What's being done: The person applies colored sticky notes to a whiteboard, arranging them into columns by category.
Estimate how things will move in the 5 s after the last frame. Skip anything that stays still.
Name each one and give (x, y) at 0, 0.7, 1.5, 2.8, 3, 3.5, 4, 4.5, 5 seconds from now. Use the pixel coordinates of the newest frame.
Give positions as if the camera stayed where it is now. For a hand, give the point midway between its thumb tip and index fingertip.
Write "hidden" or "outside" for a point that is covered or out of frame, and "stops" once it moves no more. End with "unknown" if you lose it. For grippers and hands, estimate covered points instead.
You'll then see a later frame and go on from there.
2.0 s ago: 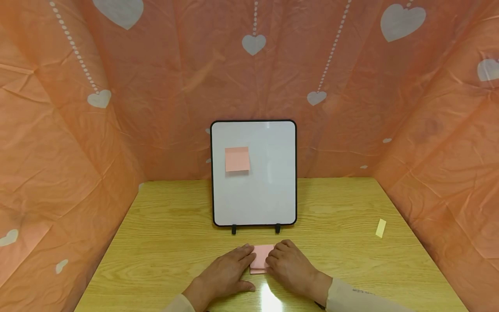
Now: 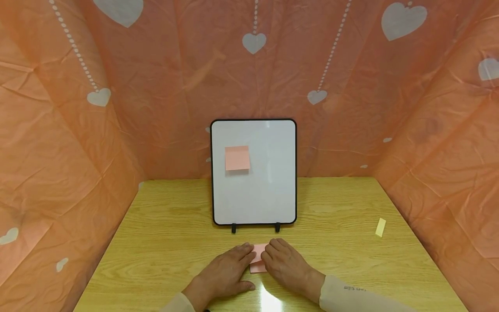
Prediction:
pink square sticky note: (260, 254) (260, 250) (259, 250) (258, 249) (258, 249) (258, 248) (258, 247) (258, 245) (259, 239)
left hand: (252, 270) (242, 268) (257, 286) (258, 286) (258, 286) (259, 289) stops
right hand: (264, 260) (266, 257) (264, 257) (265, 249) (265, 248) (264, 247) (265, 245) (266, 242) (267, 236)

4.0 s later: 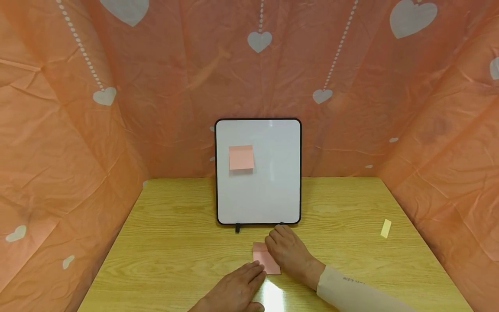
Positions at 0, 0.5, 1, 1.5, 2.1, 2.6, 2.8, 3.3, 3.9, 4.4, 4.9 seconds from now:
pink square sticky note: (262, 247) (262, 245) (263, 239) (260, 200) (244, 189) (241, 188) (241, 188) (240, 189) stops
right hand: (269, 245) (270, 242) (271, 236) (265, 206) (247, 193) (244, 192) (244, 192) (243, 194) (243, 195) (243, 196) (237, 197)

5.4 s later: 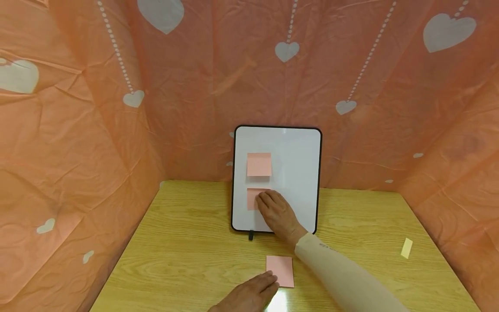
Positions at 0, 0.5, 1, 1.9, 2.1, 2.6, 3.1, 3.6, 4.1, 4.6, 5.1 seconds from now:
left hand: (276, 303) (277, 303) (276, 304) (249, 224) (253, 211) (249, 203) (245, 203) (253, 201) (243, 202) (243, 203) (252, 201)

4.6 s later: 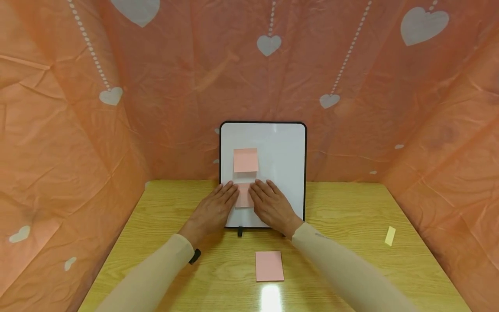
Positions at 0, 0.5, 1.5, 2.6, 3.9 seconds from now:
left hand: (231, 200) (240, 198) (237, 200) (235, 200) (233, 211)
right hand: (249, 197) (254, 197) (253, 196) (252, 197) (256, 206)

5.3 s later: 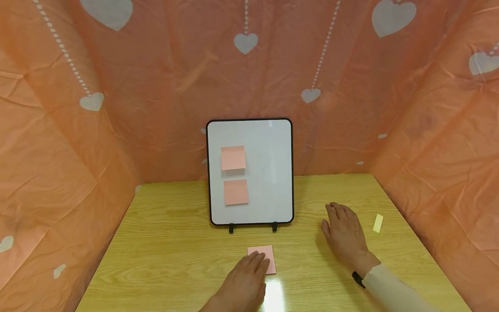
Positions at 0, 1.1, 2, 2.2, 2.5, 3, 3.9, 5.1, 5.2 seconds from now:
pink sticky note pad: (262, 259) (235, 259) (216, 258) (200, 253) stops
narrow yellow sticky note pad: (378, 223) (378, 222) (316, 229) (298, 236) (278, 247) (267, 254) stops
left hand: (264, 273) (236, 275) (221, 273) stops
right hand: (322, 214) (372, 235) (315, 246) (299, 253) (280, 266) (268, 274) (267, 272) stops

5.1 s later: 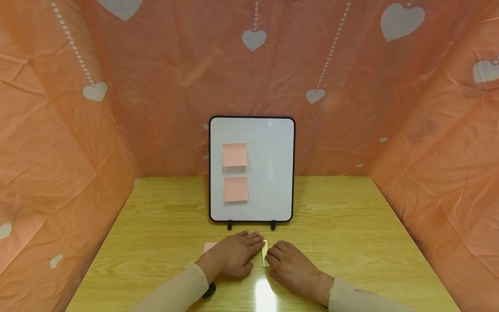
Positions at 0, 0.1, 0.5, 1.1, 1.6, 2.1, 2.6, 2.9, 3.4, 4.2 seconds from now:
right hand: (265, 267) (264, 266) (265, 265) (265, 260) (265, 256) (264, 254) stops

